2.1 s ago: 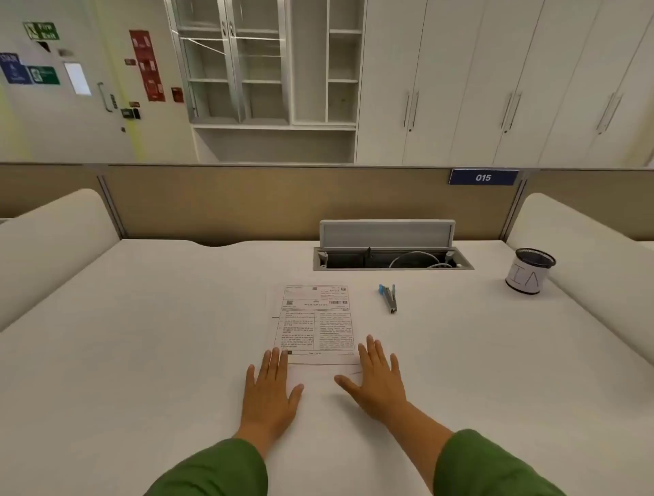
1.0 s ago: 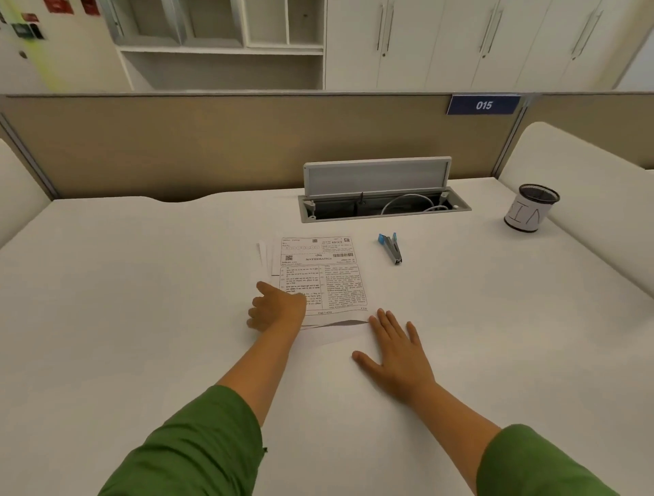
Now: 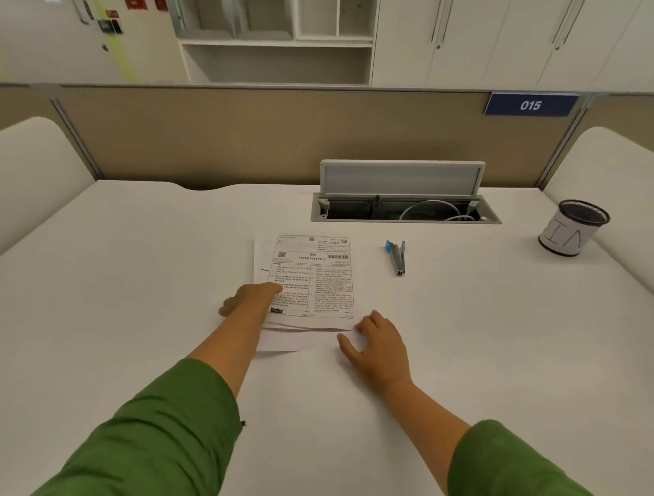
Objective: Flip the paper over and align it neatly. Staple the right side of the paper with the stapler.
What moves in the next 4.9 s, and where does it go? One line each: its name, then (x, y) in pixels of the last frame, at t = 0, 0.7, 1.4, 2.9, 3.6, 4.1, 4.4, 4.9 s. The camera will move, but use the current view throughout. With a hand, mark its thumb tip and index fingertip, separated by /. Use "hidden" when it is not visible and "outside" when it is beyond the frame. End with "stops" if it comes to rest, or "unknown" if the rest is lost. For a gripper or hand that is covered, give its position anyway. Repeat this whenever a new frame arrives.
stack of printed paper sheets: (310, 283) (316, 211) (290, 341) (273, 346) stops
small metal stapler with blue ends: (396, 257) (396, 257) (396, 257) (396, 255) (427, 387) (399, 430) (381, 446) (376, 438)
left hand: (282, 289)/(258, 299) (256, 264)/(254, 246) (291, 399)/(282, 342) (350, 343)/(329, 306) (350, 355)/(333, 316) (336, 412)/(327, 357) (337, 429)/(324, 369) (361, 442)/(352, 375)
right hand: (341, 334)/(357, 332) (364, 319)/(373, 302) (377, 358)/(387, 325) (404, 262)/(409, 261) (431, 355)/(411, 361) (391, 423)/(388, 407) (376, 443)/(379, 429) (371, 444)/(368, 425)

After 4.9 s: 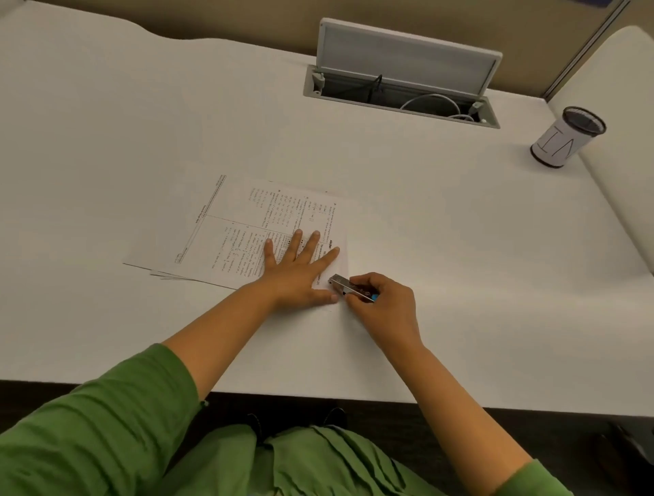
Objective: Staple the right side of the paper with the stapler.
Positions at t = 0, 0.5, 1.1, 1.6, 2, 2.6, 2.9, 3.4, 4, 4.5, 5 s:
small metal stapler with blue ends: (354, 289) (349, 282) (349, 283) (359, 282) (348, 282) (357, 286) (350, 281) (354, 284) (364, 274) (349, 280) (377, 268)
right hand: (348, 294)/(347, 280) (340, 285)/(340, 273) (342, 282)/(339, 273) (349, 286)/(349, 273) (338, 282)/(337, 274) (351, 288)/(347, 276) (341, 282)/(340, 273) (346, 285)/(343, 275) (351, 270)/(355, 269) (339, 282)/(339, 272) (367, 257)/(369, 262)

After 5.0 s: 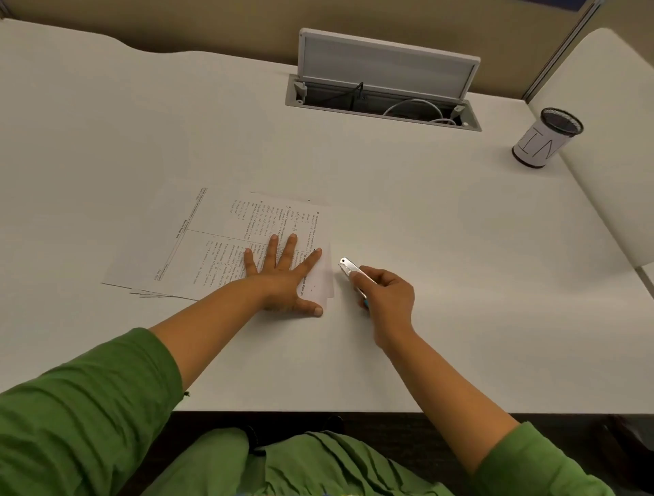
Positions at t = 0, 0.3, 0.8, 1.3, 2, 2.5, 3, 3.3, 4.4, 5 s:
small metal stapler with blue ends: (357, 278) (336, 295) (357, 276) (339, 289) (342, 287) (335, 289) (351, 286) (339, 291) (357, 281) (366, 264)
left hand: (321, 313)/(316, 248) (323, 314)/(317, 248) (321, 314)/(316, 249) (321, 314)/(316, 248) (328, 306)/(314, 243) (328, 306)/(314, 243) (326, 308)/(314, 243) (327, 308)/(315, 242) (326, 310)/(314, 242) (313, 314)/(311, 229)
right hand: (349, 266)/(352, 271) (324, 291)/(329, 288) (350, 265)/(355, 269) (321, 281)/(329, 287) (337, 294)/(335, 277) (331, 294)/(327, 281) (343, 291)/(345, 272) (336, 295)/(333, 280) (347, 285)/(352, 268) (356, 265)/(362, 254)

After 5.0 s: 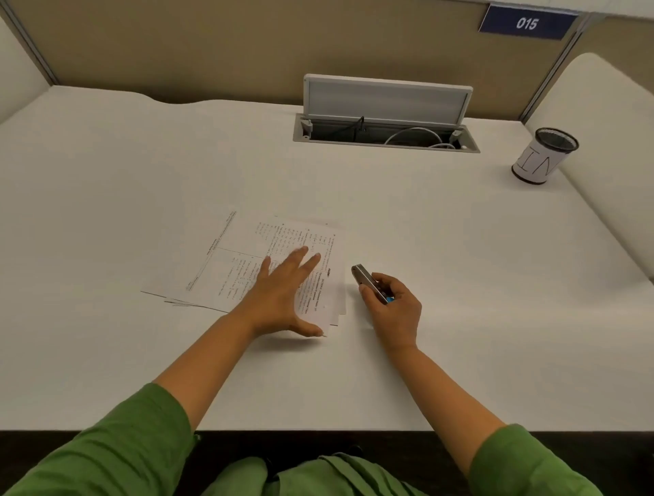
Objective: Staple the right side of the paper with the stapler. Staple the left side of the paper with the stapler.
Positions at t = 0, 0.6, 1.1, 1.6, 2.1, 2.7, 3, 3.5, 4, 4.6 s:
stack of printed paper sheets: (257, 266) (258, 257) (256, 269) (282, 287) (291, 289) (293, 284) stops
small metal stapler with blue ends: (373, 284) (375, 284) (376, 282) (366, 258) (359, 250) stops
left hand: (324, 334)/(319, 253) (290, 299)/(323, 260) (304, 275)/(309, 269) (305, 278)/(308, 274) (307, 273)/(312, 271) stops
right hand: (364, 286)/(369, 274) (366, 287)/(371, 277) (367, 287)/(372, 276) (358, 266)/(357, 251) (355, 253)/(347, 241) (354, 253)/(344, 238) (354, 251)/(343, 239) (355, 254)/(341, 241) (353, 251)/(340, 240) (354, 259)/(340, 243)

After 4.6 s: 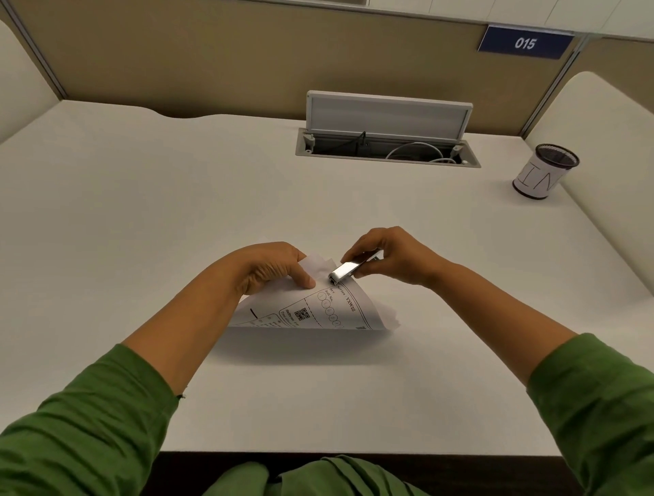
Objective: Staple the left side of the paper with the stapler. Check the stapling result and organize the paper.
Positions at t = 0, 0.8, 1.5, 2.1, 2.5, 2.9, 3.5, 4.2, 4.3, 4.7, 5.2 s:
stack of printed paper sheets: (293, 302) (293, 304) (292, 309) (290, 295) (282, 289) (275, 283) (277, 261) (278, 260) (278, 260) (294, 251) (328, 199)
small metal stapler with blue ends: (356, 267) (354, 266) (399, 263) (413, 263) stops
left hand: (309, 288)/(317, 285) (309, 293)/(317, 288) (307, 294)/(316, 286) (316, 275)/(324, 270) (324, 267)/(333, 260) (325, 261)/(332, 262) (333, 249)/(346, 242) (331, 237)/(336, 239) (330, 235)/(336, 235) (313, 219)/(318, 212) (302, 118)/(304, 106)
right hand: (355, 275)/(340, 259) (354, 273)/(342, 258) (394, 263)/(393, 260) (354, 262)/(354, 260) (343, 257)/(339, 264) (338, 259)/(335, 266) (344, 255)/(341, 259) (344, 237)/(336, 249) (344, 239)/(335, 251) (378, 237)/(371, 242) (353, 241)/(357, 244)

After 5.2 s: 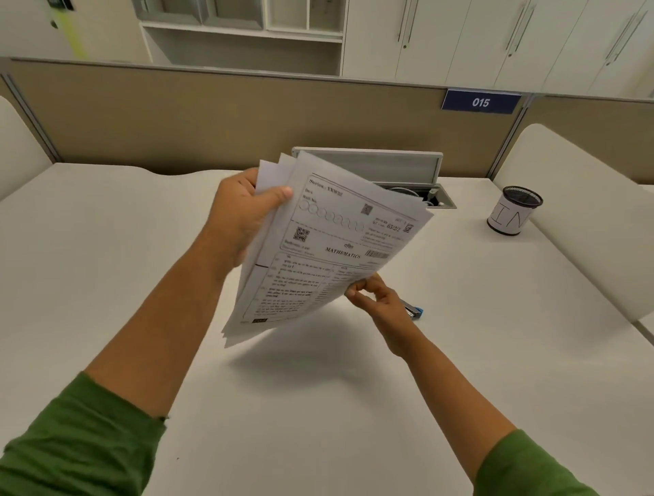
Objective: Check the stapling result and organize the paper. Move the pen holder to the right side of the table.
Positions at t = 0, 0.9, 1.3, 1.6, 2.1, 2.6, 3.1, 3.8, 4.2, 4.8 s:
stack of printed paper sheets: (317, 251) (276, 312) (271, 305) stops
left hand: (291, 186)/(293, 176) (228, 253)/(190, 226) (213, 270)/(184, 244) (228, 272)/(205, 246) (297, 279)/(280, 252) (420, 261)/(402, 239) (477, 254)/(460, 233) (480, 236)/(466, 218) (476, 236)/(461, 217) (465, 247)/(451, 226)
right hand: (343, 291)/(347, 294) (306, 312)/(309, 318) (312, 311)/(314, 318) (325, 289)/(325, 300) (388, 275)/(389, 280) (489, 248)/(493, 253) (522, 211)/(529, 215) (529, 183)/(532, 182) (536, 181)/(536, 181) (515, 188)/(516, 192)

